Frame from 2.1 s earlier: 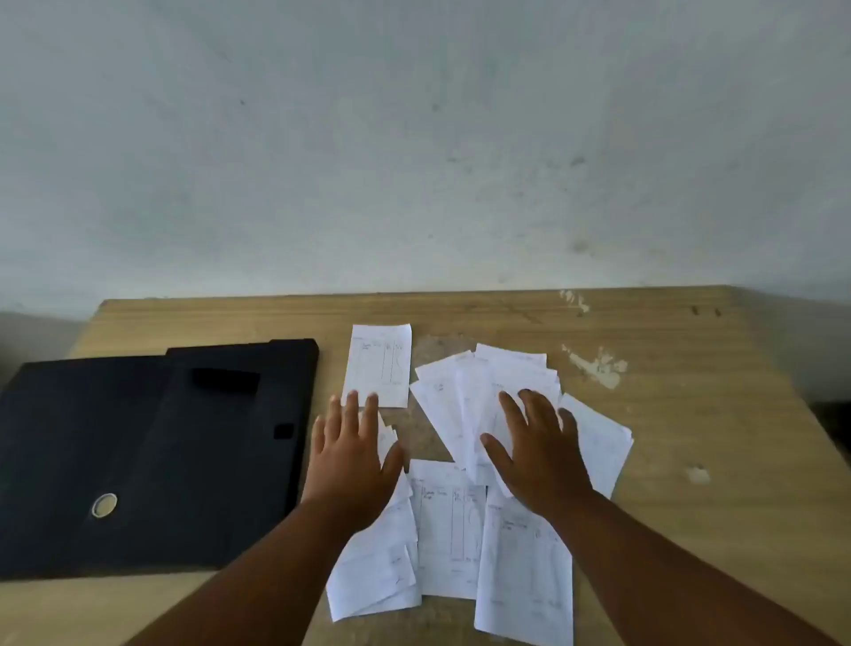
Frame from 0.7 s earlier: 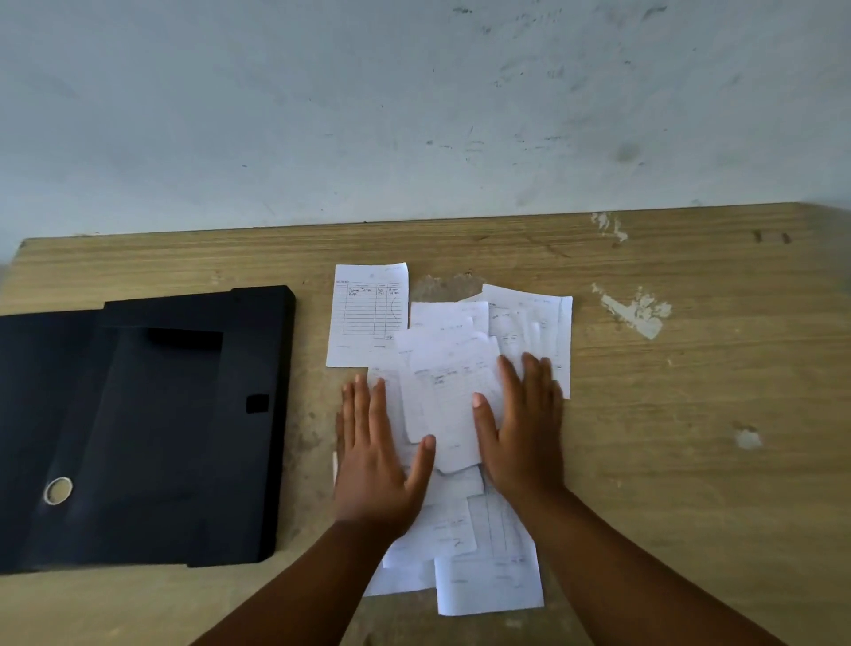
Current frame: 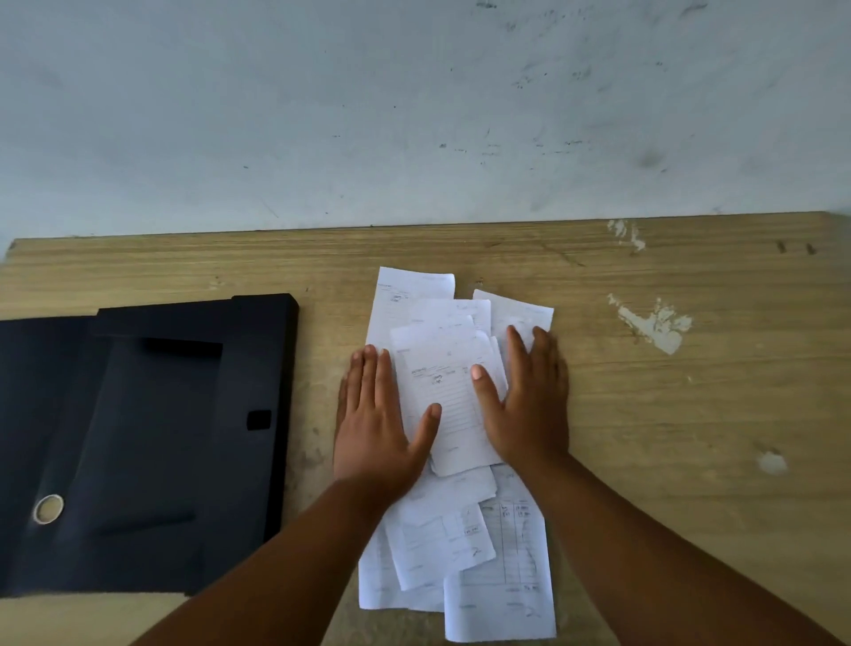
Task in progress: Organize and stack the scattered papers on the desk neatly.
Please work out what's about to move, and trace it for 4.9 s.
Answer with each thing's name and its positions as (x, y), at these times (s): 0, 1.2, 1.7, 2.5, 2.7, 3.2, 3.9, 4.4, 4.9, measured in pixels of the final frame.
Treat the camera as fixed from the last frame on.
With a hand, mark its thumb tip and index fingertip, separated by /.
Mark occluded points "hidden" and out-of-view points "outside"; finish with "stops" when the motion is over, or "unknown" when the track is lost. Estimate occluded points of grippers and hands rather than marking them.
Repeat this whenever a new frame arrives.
stack of white paper receipts: (455, 440) (454, 442) (460, 477) (449, 486) (445, 477) (439, 458) (441, 455) (434, 451) (448, 463)
left hand: (432, 403)/(377, 352) (436, 402)/(399, 352) (428, 426)/(393, 372) (444, 555)/(381, 460) (464, 634)/(404, 470) (460, 599)/(394, 460) (461, 603)/(405, 466) (452, 574)/(401, 451) (449, 552)/(404, 436)
right hand: (481, 367)/(514, 329) (427, 334)/(426, 293) (470, 385)/(477, 341) (459, 540)/(495, 458) (459, 497)/(492, 432) (441, 391)/(455, 337) (442, 350)/(462, 309) (418, 354)/(441, 304) (419, 366)/(435, 342)

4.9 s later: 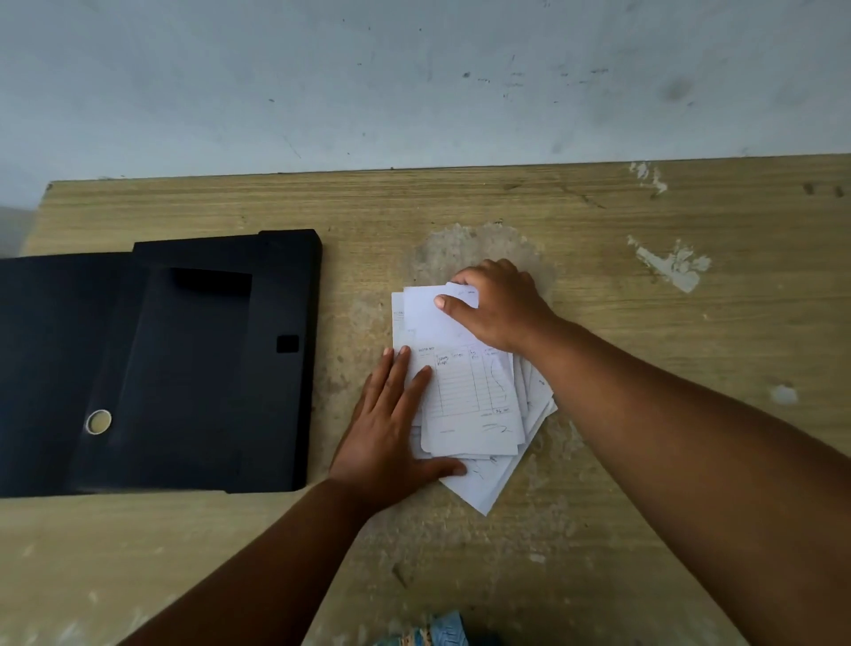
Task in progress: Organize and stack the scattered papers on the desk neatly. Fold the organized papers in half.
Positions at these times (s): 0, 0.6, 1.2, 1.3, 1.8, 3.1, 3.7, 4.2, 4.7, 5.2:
stack of white paper receipts: (465, 386) (457, 386) (457, 388) (455, 388) (456, 389) (444, 382) (438, 379) (444, 384) (484, 359) (486, 371)
left hand: (465, 466)/(423, 364) (468, 454)/(400, 350) (448, 429)/(411, 356) (452, 429)/(418, 357) (454, 437)/(415, 364) (425, 417)/(398, 359) (417, 407)/(400, 358) (426, 393)/(408, 347) (457, 379)/(454, 345) (457, 395)/(440, 340)
right hand: (438, 297)/(453, 279) (504, 346)/(528, 321) (498, 391)/(552, 364) (477, 392)/(534, 354) (469, 389)/(537, 340) (468, 382)/(494, 367) (429, 380)/(478, 355) (472, 385)/(470, 362) (511, 398)/(534, 370) (504, 409)/(530, 384)

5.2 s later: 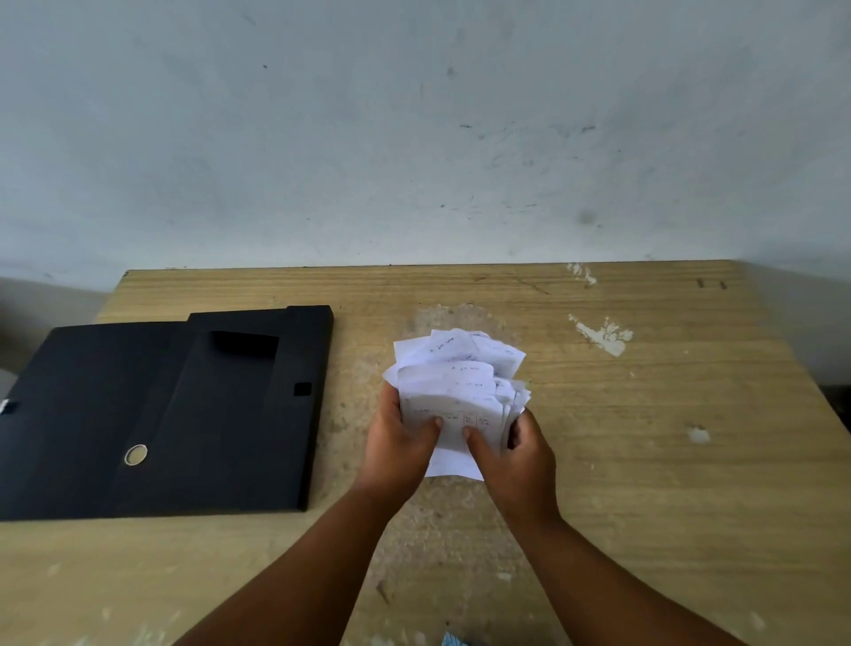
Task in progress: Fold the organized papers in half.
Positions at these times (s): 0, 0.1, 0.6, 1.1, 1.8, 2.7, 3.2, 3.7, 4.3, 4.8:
stack of white paper receipts: (455, 402) (451, 404) (447, 389) (448, 399) (441, 403) (443, 395) (444, 397) (450, 405) (444, 418) (452, 422)
left hand: (433, 422)/(420, 378) (431, 421)/(414, 376) (422, 406)/(411, 363) (415, 376)/(421, 367) (401, 358)/(416, 370) (409, 349)/(429, 367) (410, 351)/(430, 372) (424, 409)/(420, 380) (423, 396)/(427, 377) (423, 407)/(416, 393)
right hand: (468, 432)/(488, 414) (460, 435)/(476, 427) (461, 406)/(476, 382) (483, 379)/(474, 377) (484, 358)/(464, 372) (483, 360)/(467, 367) (489, 363)/(468, 375) (465, 426)/(473, 390) (462, 391)/(442, 382) (484, 383)/(481, 394)

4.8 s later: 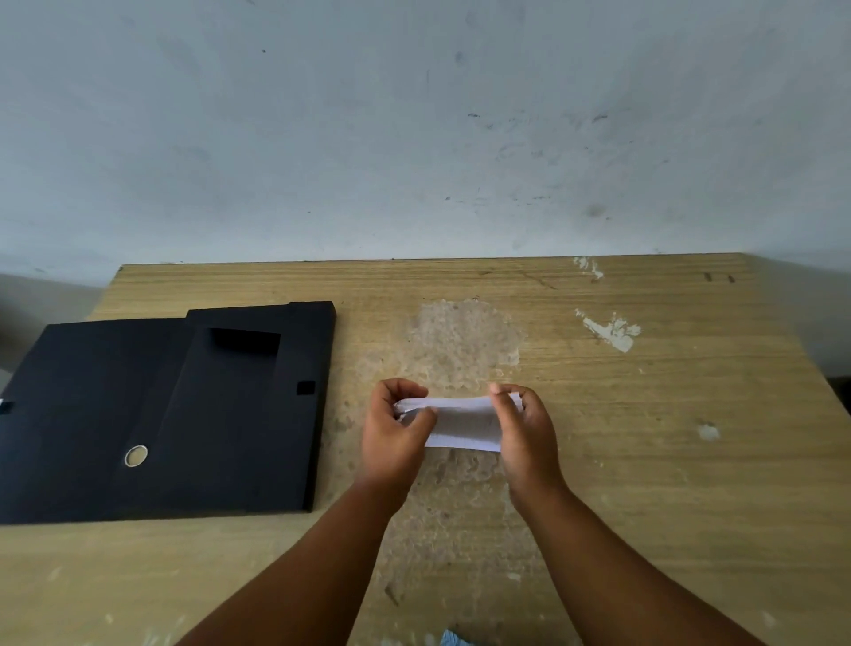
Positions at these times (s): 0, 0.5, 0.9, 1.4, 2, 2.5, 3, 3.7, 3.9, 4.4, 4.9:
stack of white paper receipts: (461, 422) (459, 421) (462, 419) (465, 395) (465, 403) (466, 404) (466, 403) (463, 392) (463, 399) (455, 364) (477, 392)
left hand: (432, 407)/(424, 393) (406, 385)/(417, 387) (434, 419)/(425, 396) (424, 389)/(426, 390) (408, 386)/(428, 386) (409, 384)/(432, 387) (407, 383)/(429, 386) (421, 396)/(421, 386) (425, 409)/(422, 394) (427, 368)/(430, 351) (444, 387)/(447, 372)
right hand: (494, 383)/(490, 394) (511, 386)/(494, 402) (481, 417)/(494, 398) (503, 401)/(504, 389) (519, 386)/(505, 388) (523, 384)/(502, 385) (519, 384)/(504, 381) (503, 399)/(503, 383) (504, 411)/(503, 397) (478, 404)/(478, 381) (501, 379)/(493, 370)

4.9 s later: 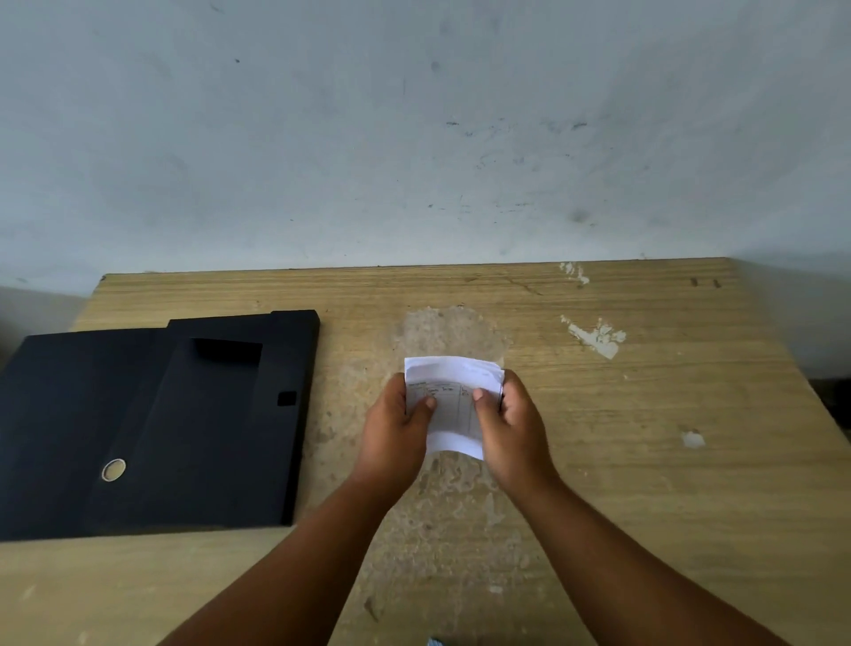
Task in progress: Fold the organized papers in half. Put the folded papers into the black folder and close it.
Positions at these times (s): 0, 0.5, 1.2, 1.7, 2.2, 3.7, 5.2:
stack of white paper receipts: (453, 405) (456, 422) (144, 387) (155, 397) (219, 384) (194, 401) hidden
black box folder: (149, 428) (149, 428) (149, 428) (149, 428) (149, 428) (177, 421) (269, 397)
left hand: (424, 397)/(428, 382) (426, 422)/(427, 419) (174, 388)/(181, 379) (167, 402)/(172, 398) (239, 386)/(230, 379) outside (201, 406)/(212, 363)
right hand: (481, 390)/(473, 380) (479, 439)/(477, 428) (215, 392)/(216, 392) (240, 393)/(237, 393) (277, 404)/(306, 378) (9, 459)/(59, 417) (288, 400)/(322, 368)

